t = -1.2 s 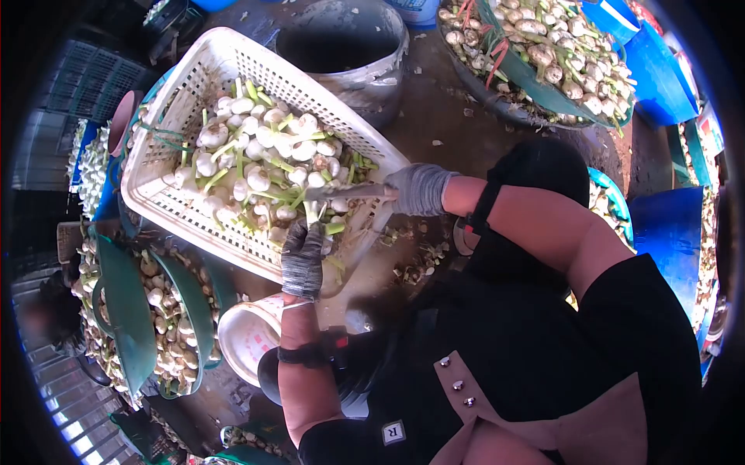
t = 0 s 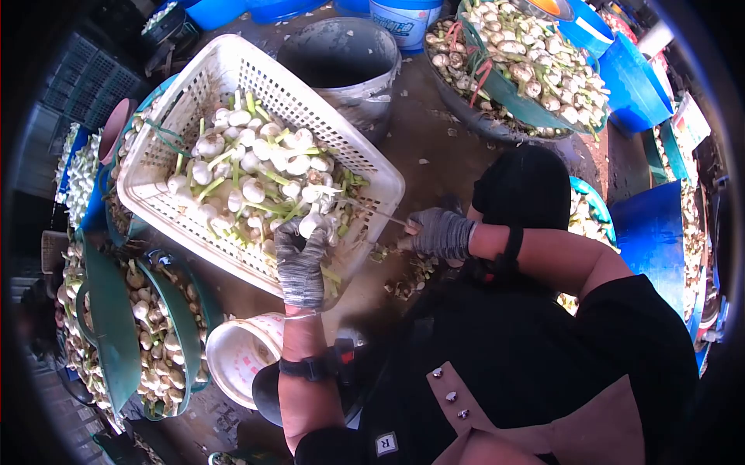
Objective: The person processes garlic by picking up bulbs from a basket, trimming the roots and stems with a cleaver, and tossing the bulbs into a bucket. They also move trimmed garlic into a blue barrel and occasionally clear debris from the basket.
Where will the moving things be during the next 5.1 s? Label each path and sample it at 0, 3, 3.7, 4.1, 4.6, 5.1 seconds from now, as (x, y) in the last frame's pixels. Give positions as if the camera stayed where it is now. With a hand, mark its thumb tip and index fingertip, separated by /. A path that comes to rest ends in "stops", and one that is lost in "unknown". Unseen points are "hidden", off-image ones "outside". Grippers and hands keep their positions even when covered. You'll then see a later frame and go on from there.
steel cleaver: (378, 213) (336, 182) (328, 240) (347, 190) (324, 197) (330, 200)
left hand: (315, 227)/(307, 214) (326, 228)/(311, 212) (322, 241)/(320, 225) (269, 290)/(259, 272) (287, 252)/(284, 243) (286, 260)/(276, 238)
right hand: (402, 245)/(424, 238) (357, 226)/(373, 222) (380, 243)/(380, 222) (390, 215)/(406, 202) (369, 223)/(380, 208) (373, 226)/(381, 208)

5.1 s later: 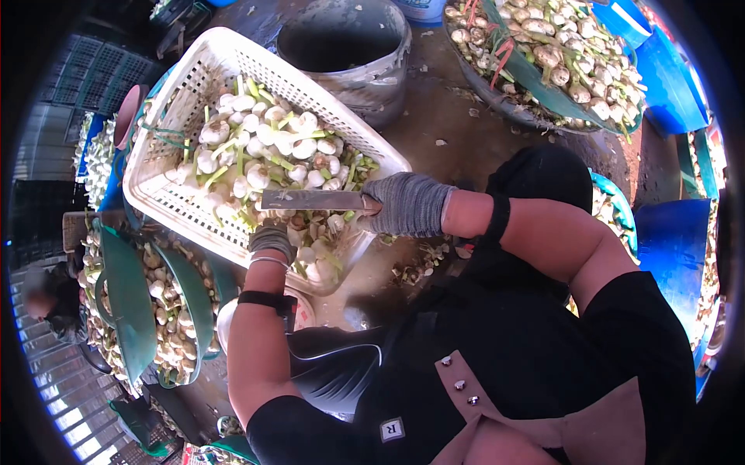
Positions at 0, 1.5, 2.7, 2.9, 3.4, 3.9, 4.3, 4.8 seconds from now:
steel cleaver: (319, 200) (323, 152) (302, 268) (306, 273) (317, 275) (311, 180) (315, 206) (333, 210)
left hand: (290, 245)/(281, 222) (323, 252)/(293, 208) (317, 250)/(308, 233) (313, 257)/(307, 242) (326, 264)/(326, 251) (252, 305)/(238, 288) (330, 242)/(331, 231) (320, 254)/(320, 240)
right hand: (362, 229)/(373, 208) (323, 193)/(334, 198) (352, 249)/(349, 234) (356, 252)/(350, 238) (357, 246)/(350, 236) (356, 204)/(368, 190) (364, 222)/(365, 207) (377, 229)/(376, 215)

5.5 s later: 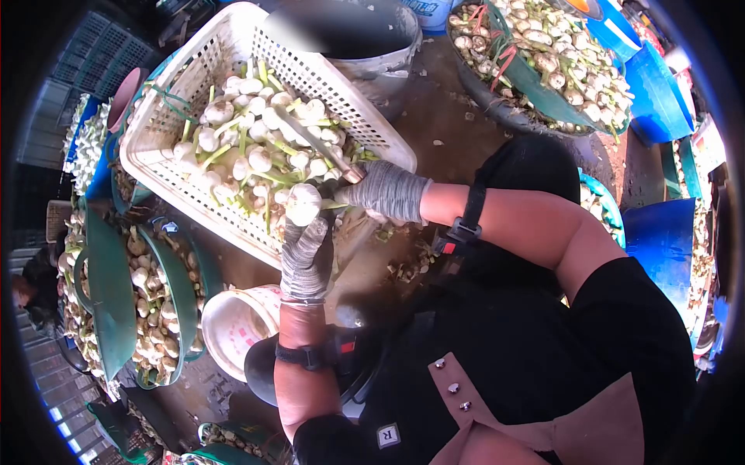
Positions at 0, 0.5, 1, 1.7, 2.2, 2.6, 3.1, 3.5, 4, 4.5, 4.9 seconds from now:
steel cleaver: (317, 143) (317, 254) (357, 153) (337, 188) (355, 187) (319, 189) (342, 140) (384, 222) (377, 224) (372, 219) (337, 134)
white garlic bulb: (303, 205) (310, 220) (252, 288) hidden hidden hidden hidden hidden hidden hidden hidden
white garlic bulb: hidden hidden hidden hidden (308, 224) (333, 236) (347, 212) (369, 240) (366, 241) (317, 220) (330, 201)
left hand: (318, 221)/(311, 189) (329, 251)/(314, 232) (279, 302)/(254, 275) (319, 225)/(309, 219) (312, 226)/(318, 212) (329, 221)/(331, 210) (344, 214)/(353, 207) (390, 248)/(389, 245) (371, 233)/(380, 239) (325, 210)/(311, 211) (343, 203)/(327, 188)
right hand: (330, 193)/(341, 198) (374, 228)/(358, 213) (401, 167)/(396, 160) (387, 199)/(390, 187) (396, 200)/(401, 188) (359, 220)/(376, 199) (359, 187)/(365, 185) (401, 247)/(414, 245) (410, 247)/(407, 238) (409, 245)/(406, 236) (334, 196)/(353, 199)

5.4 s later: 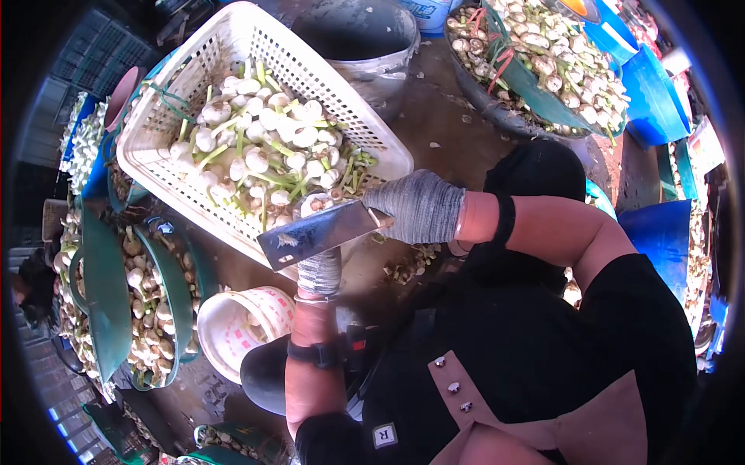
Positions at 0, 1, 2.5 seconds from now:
steel cleaver: (322, 232) (322, 223) (322, 177)
left hand: (340, 223)/(332, 202) (335, 228)/(330, 207) (264, 264)/(248, 243)
right hand: (375, 222)/(373, 207) (382, 218)/(378, 202) (356, 208)/(371, 202)

